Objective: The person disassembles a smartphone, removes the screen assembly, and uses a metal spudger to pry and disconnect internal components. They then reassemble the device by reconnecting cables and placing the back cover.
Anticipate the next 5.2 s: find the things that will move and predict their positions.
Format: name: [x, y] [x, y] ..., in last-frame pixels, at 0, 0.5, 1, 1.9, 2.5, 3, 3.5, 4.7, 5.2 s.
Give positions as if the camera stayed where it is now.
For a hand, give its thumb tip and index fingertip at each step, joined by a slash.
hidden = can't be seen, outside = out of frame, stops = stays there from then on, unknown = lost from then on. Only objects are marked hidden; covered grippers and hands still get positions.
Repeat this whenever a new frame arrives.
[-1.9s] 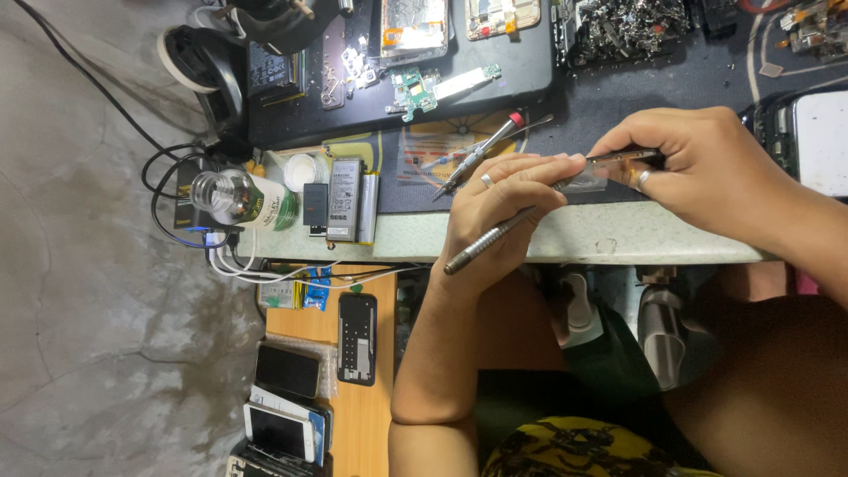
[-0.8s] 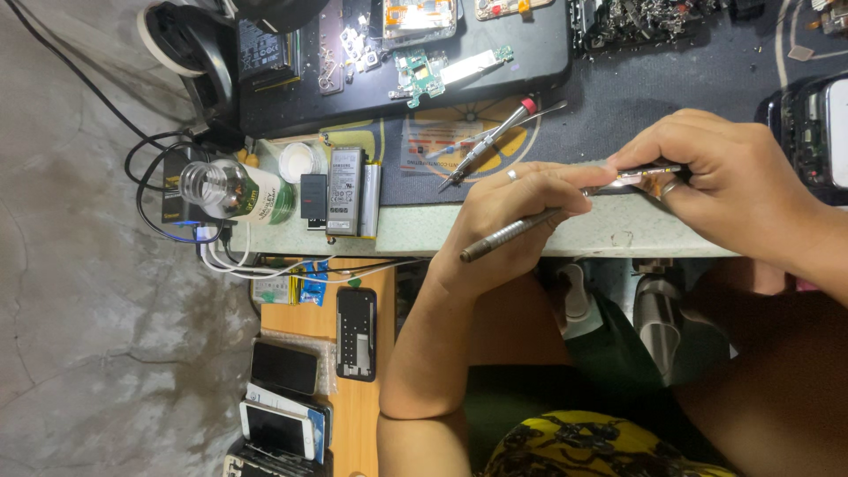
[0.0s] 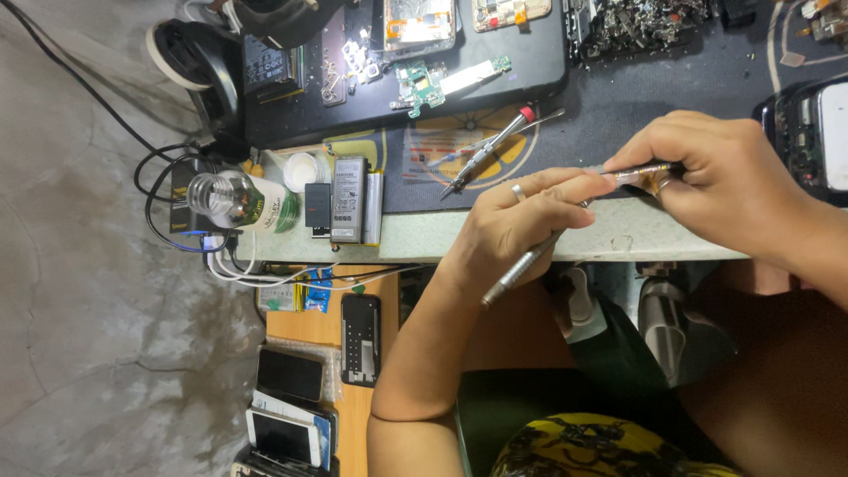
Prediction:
metal pry tool with ribbed handle: [542, 246] [543, 266] [544, 261] [534, 258] [542, 260] [535, 257] [530, 257] [531, 250] [531, 250]
left hand: [568, 203]/[573, 213] [586, 220]/[578, 221] [586, 214]/[560, 230] [581, 202]/[565, 215] [590, 202]/[574, 215] [593, 202]/[574, 210] [594, 212]/[577, 211] stops

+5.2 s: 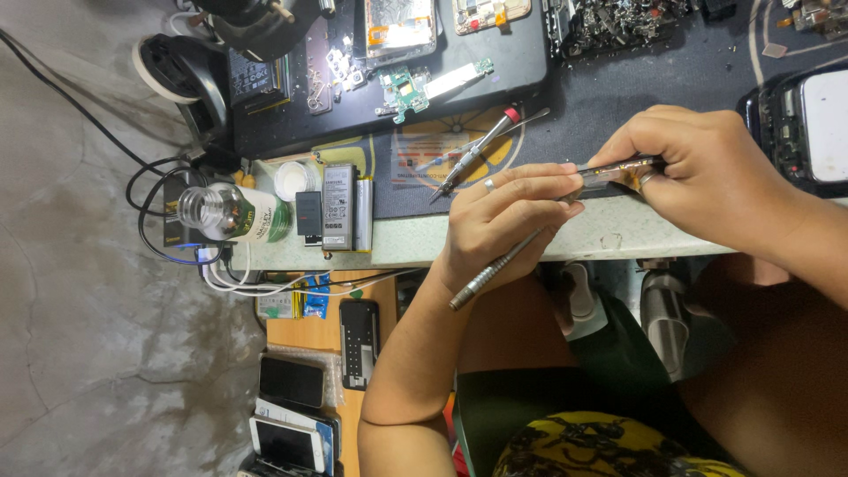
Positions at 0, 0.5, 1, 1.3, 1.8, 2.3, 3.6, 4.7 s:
metal pry tool with ribbed handle: [517, 249] [518, 249] [527, 259] [531, 263] stops
left hand: [580, 206]/[560, 211] [580, 206]/[560, 211] [580, 205]/[566, 209] [581, 204]/[567, 208] [581, 209]/[563, 223] [587, 208]/[571, 218] [582, 205]/[576, 214] [575, 205]/[580, 209]

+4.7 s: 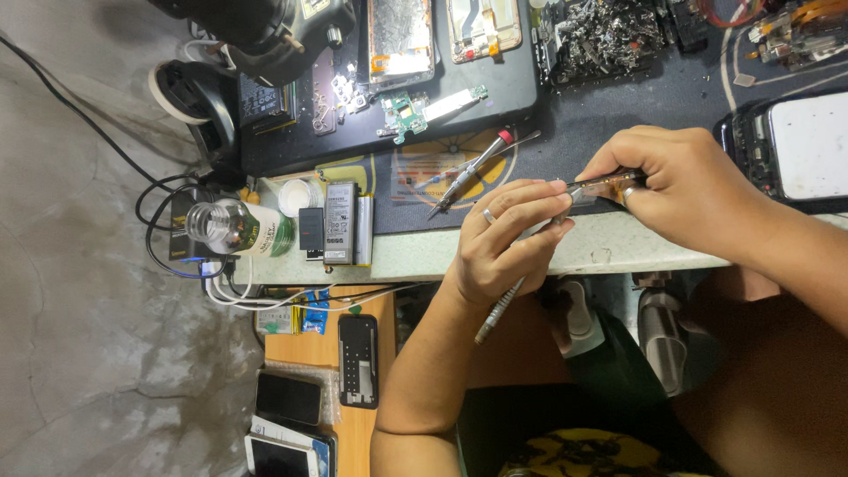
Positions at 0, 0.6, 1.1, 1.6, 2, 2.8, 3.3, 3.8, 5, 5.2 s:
metal pry tool with ribbed handle: [522, 278] [523, 274] [539, 283] [529, 276] [526, 275] [521, 265] [529, 262] [531, 261] [533, 254] [533, 253]
left hand: [559, 220]/[563, 223] [563, 220]/[558, 225] [564, 238]/[570, 222] [562, 220]/[572, 216] [561, 214]/[563, 220] [570, 212]/[559, 218] [573, 206]/[563, 215] [572, 218]/[567, 217] [576, 215]/[573, 208] [580, 214]/[575, 210]
right hand: [614, 185]/[589, 174] [611, 187]/[589, 173] [617, 186]/[595, 174] [621, 178]/[592, 171] [625, 178]/[592, 173] stops

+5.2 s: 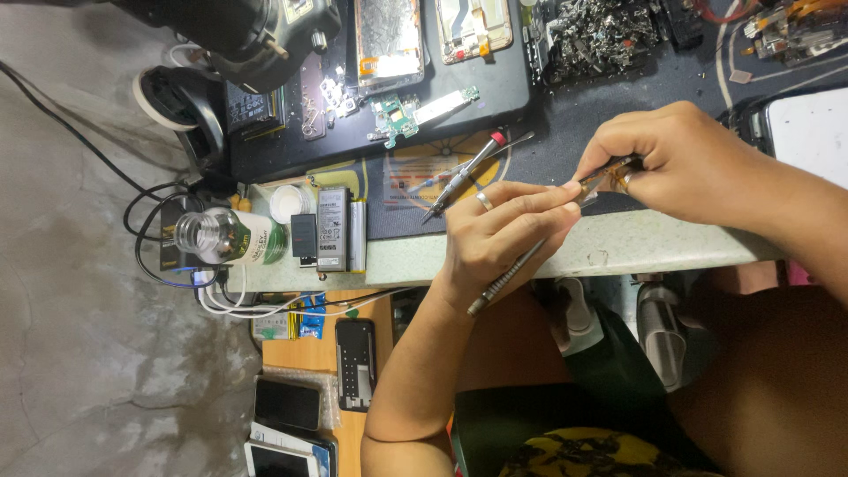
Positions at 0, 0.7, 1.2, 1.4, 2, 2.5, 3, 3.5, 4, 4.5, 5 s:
right hand: [625, 175]/[587, 173] [618, 180]/[587, 175] [626, 180]/[590, 177] [625, 180]/[589, 176] [619, 182]/[584, 177] [613, 185]/[584, 172] [608, 215]/[590, 176] [640, 197]/[606, 177] [639, 192]/[611, 180] [639, 188]/[606, 170] [636, 192]/[610, 165]

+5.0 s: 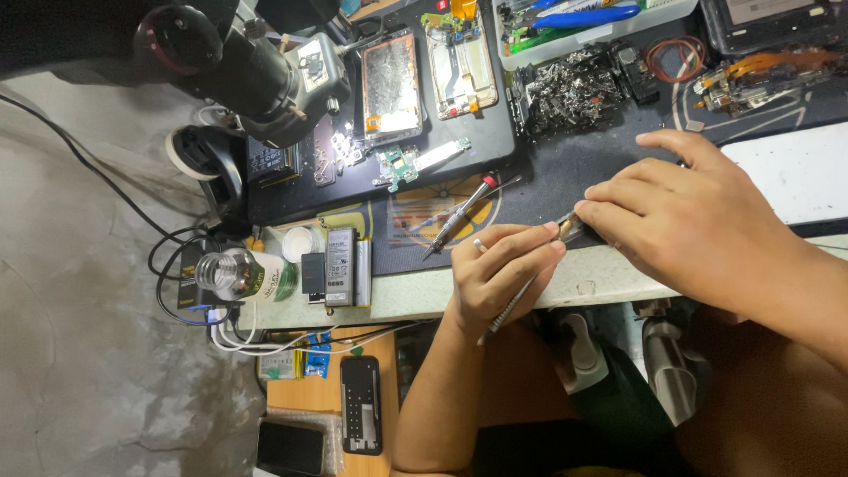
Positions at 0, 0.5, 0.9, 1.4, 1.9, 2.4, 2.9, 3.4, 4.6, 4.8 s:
metal pry tool with ribbed handle: [526, 285] [526, 286] [525, 285] [526, 282] [522, 275] [520, 273] [519, 268] [521, 273] [476, 261] [476, 267]
thin phone screen panel with clear film: [570, 225] [571, 226] [571, 225] [568, 225] [568, 227] [568, 224] [566, 226] [568, 224] [555, 243] [560, 238]
left hand: [558, 245]/[559, 244] [560, 249]/[557, 243] [560, 248]/[557, 244] [558, 246]/[558, 240] [560, 249]/[556, 239] [558, 249]/[559, 240] [558, 247]/[557, 236] [559, 248]/[561, 240] [533, 402]/[484, 223] [482, 436]/[480, 215]
right hand: [615, 229]/[589, 206] [605, 225]/[597, 212] [602, 229]/[596, 209] [601, 228]/[596, 210] [628, 209]/[612, 188] [638, 206]/[616, 188] [641, 207]/[614, 191] [647, 204]/[615, 188] [608, 237]/[605, 187] [595, 237]/[604, 190]

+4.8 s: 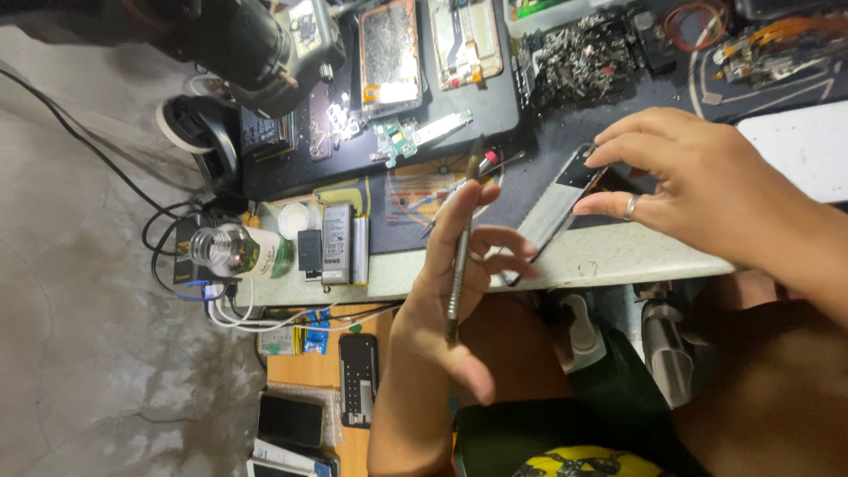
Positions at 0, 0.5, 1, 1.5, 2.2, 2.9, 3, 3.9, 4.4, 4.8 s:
metal pry tool with ribbed handle: [464, 241] [469, 244] [480, 219] [490, 225] [497, 220] [512, 217] [512, 216] stops
thin phone screen panel with clear film: [551, 212] [547, 215] [543, 210] [544, 217] [549, 212] [563, 213] stops
left hand: [467, 409]/[469, 188] [479, 238]/[476, 219] [489, 227]/[509, 197] [500, 236]/[518, 207] [505, 229]/[526, 202] [519, 223]/[546, 198] [518, 224]/[545, 198] [520, 216]/[546, 191] [520, 213]/[546, 187] [535, 208]/[542, 185]
right hand: [589, 212]/[599, 163] [607, 195]/[603, 164] [604, 190]/[596, 163] [608, 203]/[592, 169] [612, 203]/[591, 167] [633, 209]/[602, 175] [635, 209]/[602, 176] [597, 226]/[585, 183] [609, 204]/[591, 184] [605, 201]/[595, 183]

